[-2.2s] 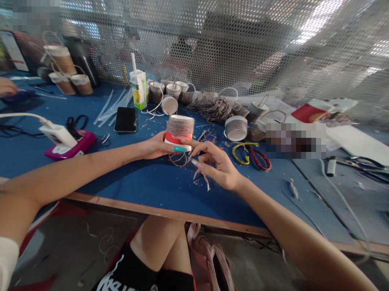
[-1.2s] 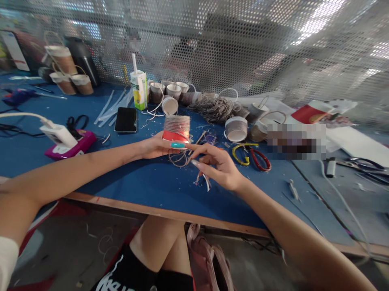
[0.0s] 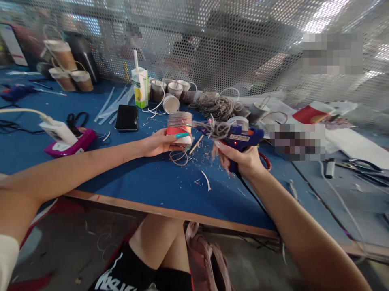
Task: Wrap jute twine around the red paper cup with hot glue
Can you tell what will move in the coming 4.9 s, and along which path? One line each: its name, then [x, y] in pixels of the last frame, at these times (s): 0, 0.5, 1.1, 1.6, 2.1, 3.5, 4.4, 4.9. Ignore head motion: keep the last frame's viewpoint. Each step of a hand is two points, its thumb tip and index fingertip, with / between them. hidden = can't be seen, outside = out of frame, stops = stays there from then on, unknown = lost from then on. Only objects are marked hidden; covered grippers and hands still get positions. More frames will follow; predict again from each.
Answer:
blue hot glue gun: [237, 139] [233, 141] [233, 140] [237, 138] [235, 137] [211, 150] stops
loose strand of jute twine: [179, 156] [179, 156] [179, 156] [179, 156] [179, 156] [182, 157] [187, 159] [186, 158]
left hand: [180, 136]/[185, 132] [180, 139]/[187, 134] [180, 140]/[188, 134] [179, 138]/[186, 132] [177, 136]/[185, 131] [180, 146]/[187, 133] [179, 150]/[188, 138] [175, 148]/[189, 136]
right hand: [213, 143]/[221, 155] [206, 143]/[214, 156] [206, 141]/[221, 160] [210, 138]/[224, 157] [210, 137]/[224, 153] [209, 150]/[212, 146] [206, 156]/[206, 150] [219, 145]/[219, 146]

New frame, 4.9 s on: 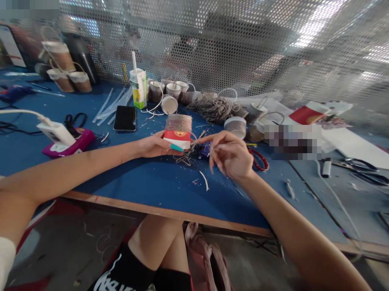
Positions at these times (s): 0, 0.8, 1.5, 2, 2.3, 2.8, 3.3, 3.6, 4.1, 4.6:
red paper cup wrapped in twine: [178, 133] [180, 128] [177, 130] [178, 129] [178, 130] [177, 129] [176, 126] [175, 125] [175, 125] [176, 129]
blue hot glue gun: [206, 150] [206, 150] [235, 132] [232, 141] [232, 141] [233, 142] [233, 140] [232, 140] [213, 144] [210, 147]
left hand: [173, 148]/[187, 136] [176, 141]/[183, 132] [176, 144]/[182, 135] [176, 142]/[182, 136] [177, 144]/[185, 136] [175, 143]/[183, 135] [174, 140]/[183, 134] [173, 140]/[185, 136] [176, 138]/[183, 131] [180, 143]/[184, 131]
right hand: [215, 145]/[215, 146] [219, 139]/[219, 141] [220, 137]/[226, 142] [204, 146]/[217, 159] [203, 149]/[219, 162] [210, 150]/[220, 160] [213, 149]/[219, 155] [212, 150]/[219, 154] [203, 151]/[222, 140] [194, 161]/[200, 155]

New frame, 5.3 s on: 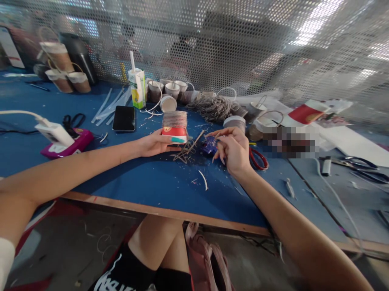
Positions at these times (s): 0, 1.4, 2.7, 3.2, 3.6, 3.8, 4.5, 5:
left hand: [174, 141]/[183, 131] [177, 146]/[184, 134] [172, 148]/[183, 137] [175, 146]/[183, 133] [174, 148]/[183, 134] [174, 143]/[179, 131] [174, 137]/[176, 132] [175, 141]/[180, 132]
right hand: [215, 138]/[222, 135] [200, 156]/[204, 152] [217, 145]/[224, 139] [192, 165]/[196, 154] [206, 151]/[210, 145] [199, 156]/[203, 150] [196, 151]/[202, 149] [215, 158]/[216, 149]

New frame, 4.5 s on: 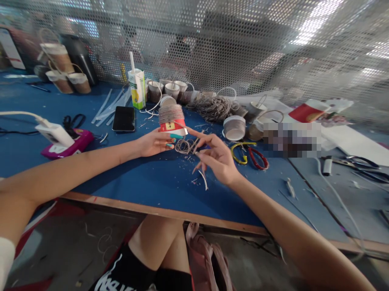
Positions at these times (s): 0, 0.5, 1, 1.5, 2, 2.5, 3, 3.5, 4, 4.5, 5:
blue hot glue gun: [207, 146] [210, 147] [236, 137] [228, 140] [230, 140] [231, 138] [231, 137] [211, 146] stops
left hand: [174, 137]/[175, 132] [175, 141]/[180, 132] [176, 142]/[180, 134] [178, 143]/[182, 135] [176, 142]/[181, 134] [174, 140]/[181, 133] [169, 137]/[183, 135] [173, 136]/[179, 131] [176, 137]/[181, 132] stops
right hand: [196, 151]/[201, 149] [215, 158]/[216, 149] [214, 139]/[217, 148] [200, 146]/[213, 156] [207, 149]/[214, 153] [211, 149]/[216, 151] [210, 148]/[216, 149] [199, 147]/[218, 138] [196, 151]/[193, 151] [221, 129]/[220, 139] [213, 133]/[208, 142]

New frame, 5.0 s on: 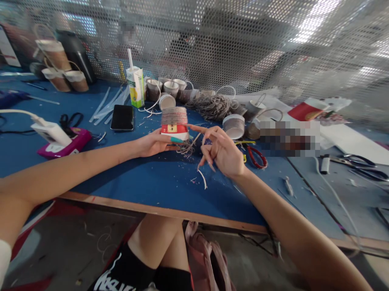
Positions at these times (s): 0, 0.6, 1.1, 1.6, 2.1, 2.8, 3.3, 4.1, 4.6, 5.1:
left hand: [175, 140]/[182, 131] [178, 143]/[185, 133] [175, 140]/[182, 132] [178, 145]/[185, 134] [174, 144]/[183, 134] [173, 146]/[183, 136] [169, 146]/[183, 135] [174, 148]/[183, 136] [170, 147]/[184, 137] [173, 144]/[184, 135]
right hand: [212, 132]/[207, 140] [197, 146]/[196, 151] [219, 127]/[214, 139] [200, 145]/[199, 148] [221, 133]/[217, 146] [209, 139]/[205, 146] [225, 126]/[219, 143] [214, 138]/[204, 147] [228, 128]/[217, 145] [208, 144]/[198, 153]

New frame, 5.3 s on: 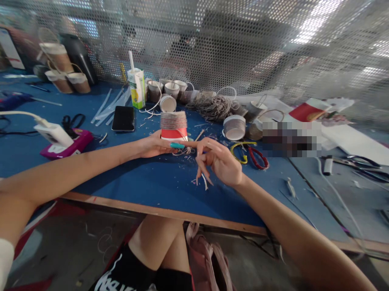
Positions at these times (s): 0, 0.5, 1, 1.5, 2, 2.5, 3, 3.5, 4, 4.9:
blue hot glue gun: [209, 141] [211, 148] [212, 145] [237, 131] [232, 131] [224, 139] [223, 139] [224, 139] [227, 138] [231, 136]
right hand: [212, 143]/[204, 155] [209, 160]/[215, 144] [212, 152]/[217, 148] [224, 129]/[220, 133] [204, 139]/[211, 150] [196, 145]/[204, 149] [193, 145]/[204, 150] [193, 144]/[209, 153] [198, 143]/[214, 153] [201, 142]/[218, 153]

